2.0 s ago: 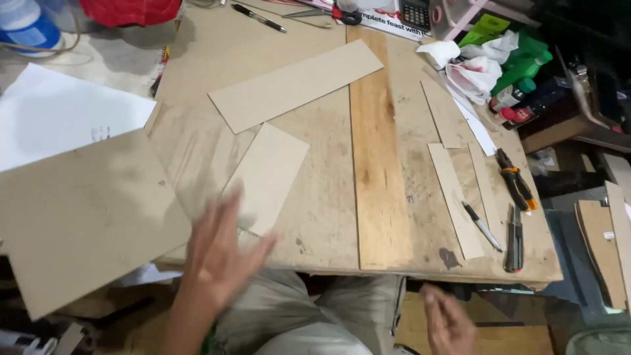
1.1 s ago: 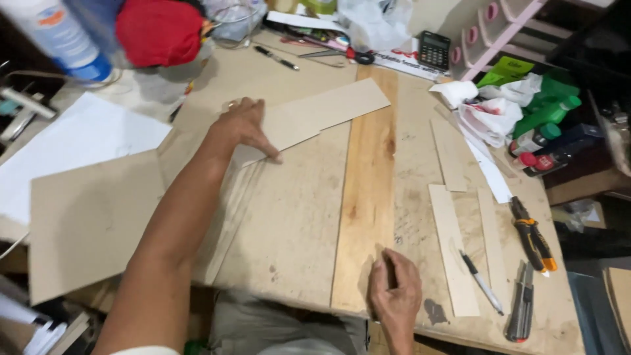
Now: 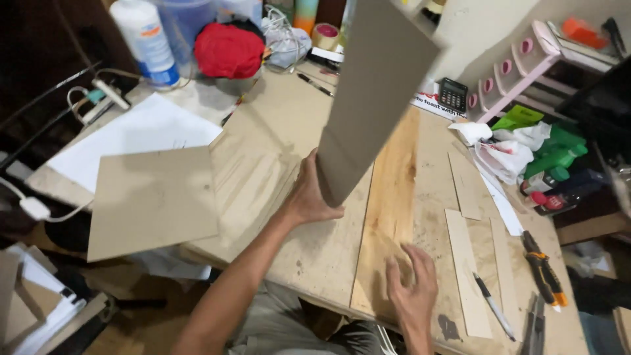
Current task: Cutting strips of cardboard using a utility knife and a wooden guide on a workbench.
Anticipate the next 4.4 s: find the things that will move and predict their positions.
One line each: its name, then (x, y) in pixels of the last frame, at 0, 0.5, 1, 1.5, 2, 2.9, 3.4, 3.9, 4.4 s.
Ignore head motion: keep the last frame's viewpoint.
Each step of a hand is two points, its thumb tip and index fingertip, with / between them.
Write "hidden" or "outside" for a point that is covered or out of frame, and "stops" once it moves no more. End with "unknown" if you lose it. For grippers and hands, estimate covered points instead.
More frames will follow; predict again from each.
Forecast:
short cardboard template: (340, 168) (346, 167) (354, 178) (356, 192) (387, 202) (367, 221) (365, 228) (359, 226) (351, 225)
long cardboard strip: (370, 104) (400, 91) (413, 112) (404, 133) (479, 187) (411, 235) (406, 244) stops
gray utility knife: (534, 327) (534, 327) (534, 327) (534, 327) (534, 327) (531, 318) (533, 313) (523, 309) (523, 309)
black and white pen: (494, 307) (494, 307) (494, 307) (494, 307) (494, 307) (494, 307) (494, 296) stops
left hand: (344, 210)/(317, 150) (346, 217)/(324, 148) (355, 221)/(334, 156) (357, 235)/(334, 167) (365, 239)/(374, 179) (349, 250)/(375, 215) (340, 256)/(364, 223) (344, 249)/(367, 222) (294, 238)/(290, 217)
right hand: (390, 261)/(402, 244) (355, 179)/(352, 193) (360, 191)/(356, 207) (356, 201)/(358, 211) (396, 209)/(388, 217) (512, 324)/(515, 319) (523, 317)/(532, 308) (388, 240)/(388, 230) (385, 240)/(385, 227)

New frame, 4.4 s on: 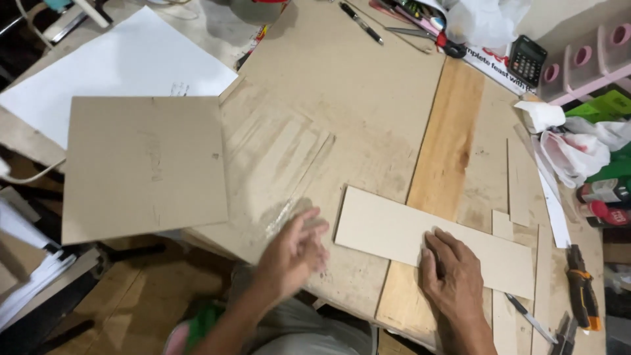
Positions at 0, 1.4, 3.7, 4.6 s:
gray utility knife: (566, 337) (563, 349) (530, 354) (452, 246)
left hand: (323, 245)/(318, 214) (435, 264)/(436, 230) (426, 263)/(429, 233) (423, 270)/(431, 230)
right hand: (427, 252)/(428, 235) outside (508, 330)/(509, 304) (450, 261)/(462, 239)

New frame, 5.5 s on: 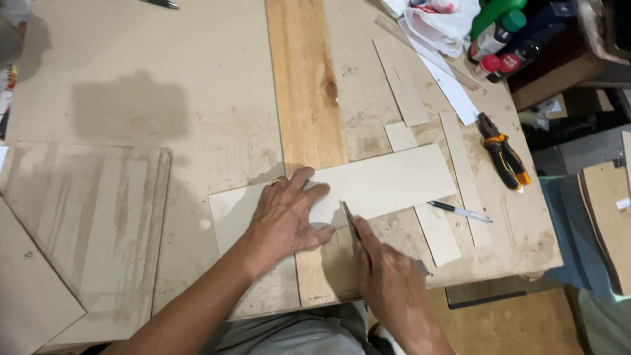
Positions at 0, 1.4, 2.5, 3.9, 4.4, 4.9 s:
gray utility knife: (353, 229) (341, 195) (375, 231) (359, 256) (352, 202) (341, 191)
right hand: (360, 251)/(360, 219) (347, 211)/(346, 178) (380, 259)/(379, 221) (369, 277)/(363, 239) (361, 222)/(358, 191) (352, 207)/(343, 180)

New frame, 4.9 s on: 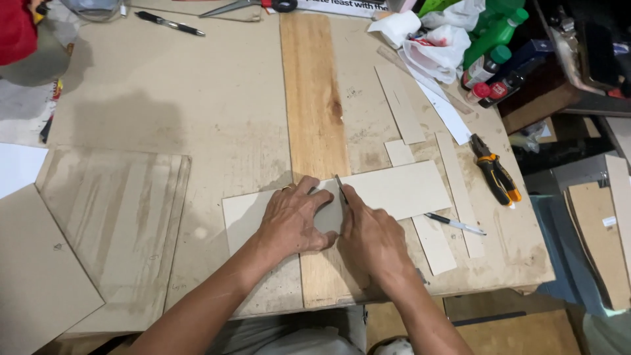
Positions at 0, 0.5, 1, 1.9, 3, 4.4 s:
short cardboard template: (284, 215) (287, 217) (282, 218) (265, 215) (378, 181) (191, 283)
long cardboard strip: (345, 202) (398, 196) (398, 196) (398, 196) (405, 162) (195, 278)
rectangular cardboard piece: hidden hidden hidden hidden (243, 238) (215, 147)
gray utility knife: (344, 197) (400, 270) (523, 255) (515, 250) (516, 256) (503, 275)
left hand: (325, 235)/(330, 202) (325, 251)/(329, 196) (266, 265)/(271, 190) (254, 256)/(250, 186) (373, 235)/(359, 143) (234, 317)/(147, 268)
right hand: (354, 211)/(346, 188) (402, 274)/(399, 247) (508, 254)/(527, 244) (499, 247)/(517, 247) (499, 254)/(518, 247) (245, 199)/(244, 124)

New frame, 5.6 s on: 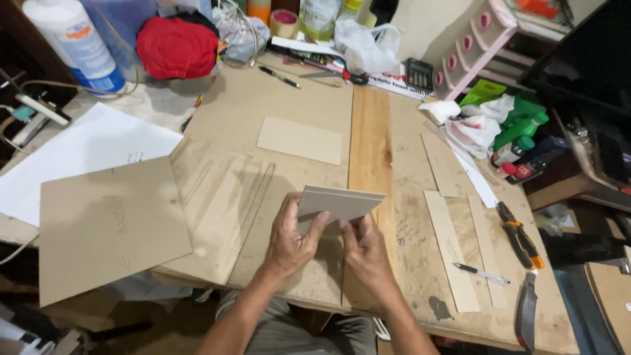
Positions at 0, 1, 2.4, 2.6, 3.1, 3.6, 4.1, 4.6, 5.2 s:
short cardboard template: (335, 209) (344, 206) (342, 220) (344, 219) (345, 219) (344, 218) stops
long cardboard strip: (340, 200) (345, 203) (350, 220) (350, 218) (352, 218) (355, 218) (352, 216) stops
gray utility knife: (525, 312) (525, 312) (525, 312) (525, 312) (525, 312) (549, 294) (401, 226) (395, 216) (396, 252)
left hand: (327, 214)/(318, 201) (334, 199)/(321, 166) (339, 209)/(343, 196) (344, 211)/(350, 191) (369, 227)/(372, 213) (380, 230)/(376, 209) (382, 232)/(379, 206) stops
right hand: (342, 225)/(342, 201) (350, 206)/(348, 203) (364, 250)/(362, 240) (365, 239)/(364, 231) (413, 247)/(410, 238) (529, 298)/(549, 284) (403, 236)/(409, 217) (398, 226)/(398, 212) (401, 264)/(401, 246)

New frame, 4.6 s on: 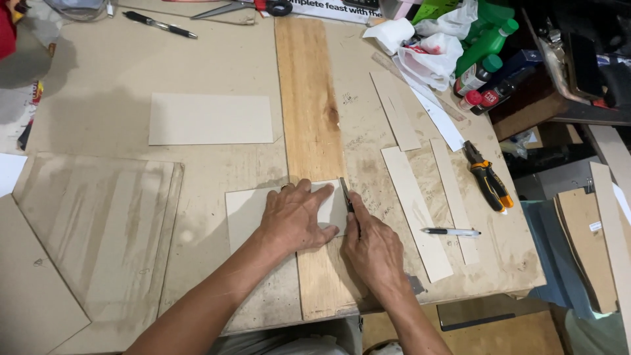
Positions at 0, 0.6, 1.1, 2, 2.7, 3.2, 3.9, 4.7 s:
gray utility knife: (349, 202) (358, 246) (374, 231) (349, 200) (361, 257) (355, 204) (353, 217) (365, 221)
right hand: (353, 219)/(352, 196) (363, 265)/(361, 238) (378, 253)/(381, 224) (358, 215)/(352, 195) (367, 281)/(364, 248) (362, 223)/(359, 197) (360, 228)/(354, 208) (372, 240)/(370, 209)

